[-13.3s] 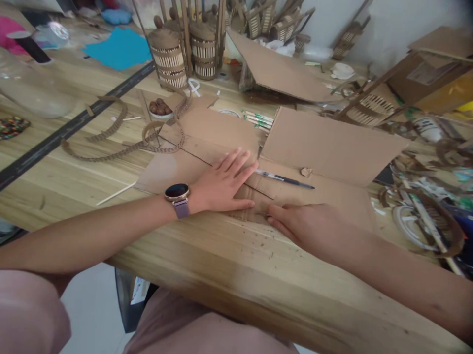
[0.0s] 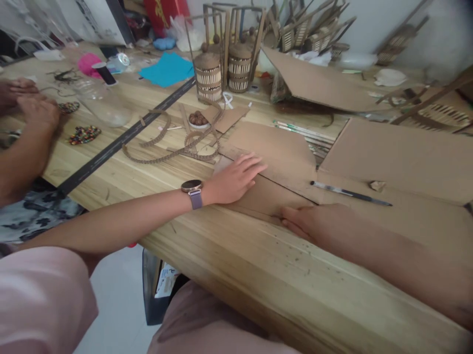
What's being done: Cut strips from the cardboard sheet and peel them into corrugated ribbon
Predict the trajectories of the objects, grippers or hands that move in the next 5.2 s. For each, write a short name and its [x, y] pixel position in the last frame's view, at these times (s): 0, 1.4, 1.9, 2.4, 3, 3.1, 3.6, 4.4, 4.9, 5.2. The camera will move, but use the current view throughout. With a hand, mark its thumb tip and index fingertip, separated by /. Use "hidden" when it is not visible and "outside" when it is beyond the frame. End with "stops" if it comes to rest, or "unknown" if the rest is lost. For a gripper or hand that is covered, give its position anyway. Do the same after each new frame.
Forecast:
large brown cardboard sheet: [324, 197] [317, 195] [318, 195] [319, 194] [316, 195] stops
left hand: [254, 179]/[266, 167] [249, 181]/[255, 164] [250, 184]/[260, 168] stops

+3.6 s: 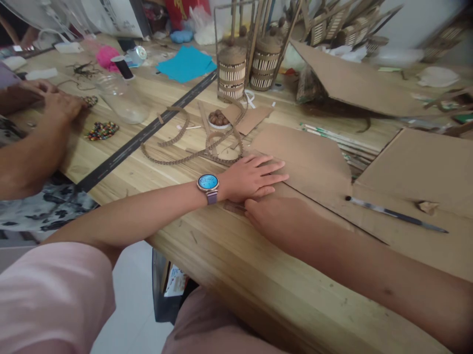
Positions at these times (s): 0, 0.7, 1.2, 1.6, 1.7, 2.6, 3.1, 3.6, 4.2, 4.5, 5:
black and yellow utility knife: hidden hidden hidden hidden [284, 218] hidden hidden [257, 216] [305, 223] [339, 227] [388, 233]
right hand: [262, 213]/[255, 215] [271, 217]/[264, 221] [295, 226]/[283, 233] unknown

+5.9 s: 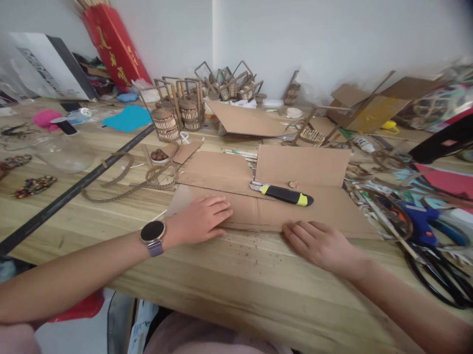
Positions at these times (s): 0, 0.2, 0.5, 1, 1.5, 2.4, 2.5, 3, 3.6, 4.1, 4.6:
large brown cardboard sheet: [262, 204] [262, 202] [262, 200] [261, 201] [260, 198] [252, 208] [248, 207] [239, 208] [236, 207] [240, 208] [240, 208]
black and yellow utility knife: [282, 194] [282, 194] [282, 194] [282, 194] [282, 194] [282, 194] [282, 194] [282, 194] [260, 199] [288, 219] [288, 215]
left hand: [226, 234]/[232, 213] [220, 217]/[230, 206] [213, 206]/[222, 201] [216, 201]/[225, 199] [233, 208]/[229, 184] [200, 226]/[220, 223] [194, 231]/[220, 228] [176, 236]/[207, 234] [181, 242]/[208, 235] [178, 245]/[207, 235] [177, 244]/[206, 235]
right hand: [294, 233]/[286, 231] [298, 231]/[290, 229] [300, 230]/[297, 223] [324, 216]/[300, 207] [309, 208]/[303, 197] [353, 255]/[330, 231] [366, 262]/[344, 236] [332, 259]/[320, 248] [278, 207]/[272, 204] [302, 221]/[290, 227] [297, 231]/[287, 237]

